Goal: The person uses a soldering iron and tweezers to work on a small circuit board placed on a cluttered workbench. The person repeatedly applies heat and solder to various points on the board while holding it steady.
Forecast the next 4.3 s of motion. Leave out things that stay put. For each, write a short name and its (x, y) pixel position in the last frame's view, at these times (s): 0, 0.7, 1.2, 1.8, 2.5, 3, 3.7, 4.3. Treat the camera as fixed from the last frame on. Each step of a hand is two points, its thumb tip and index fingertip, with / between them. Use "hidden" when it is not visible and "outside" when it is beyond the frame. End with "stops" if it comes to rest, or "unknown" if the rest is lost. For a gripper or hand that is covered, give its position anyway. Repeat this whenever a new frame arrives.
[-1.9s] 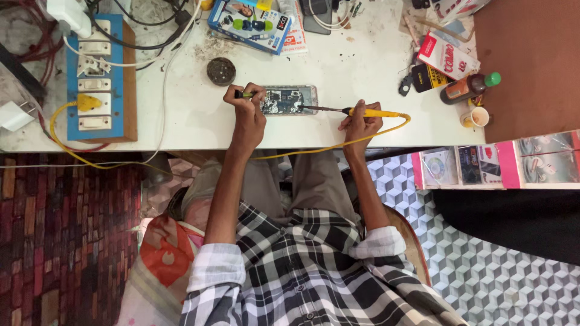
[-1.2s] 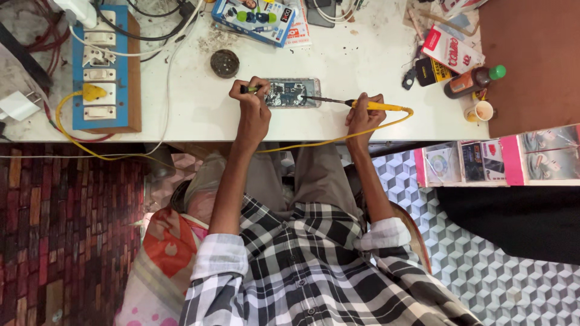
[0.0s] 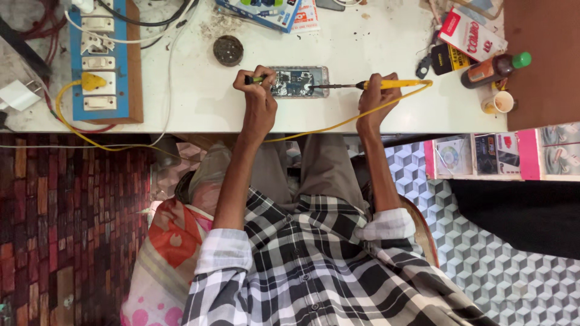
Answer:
yellow soldering iron: (366, 85) (368, 72) (373, 88) (370, 96) (368, 98) (372, 93) (370, 96) (371, 99)
right hand: (378, 71)/(377, 85) (374, 57)/(378, 68) (392, 77)/(382, 88) (384, 83)/(381, 97) (379, 86)/(375, 97) (372, 93)/(373, 89) (378, 89)/(374, 99) (381, 90)/(374, 100)

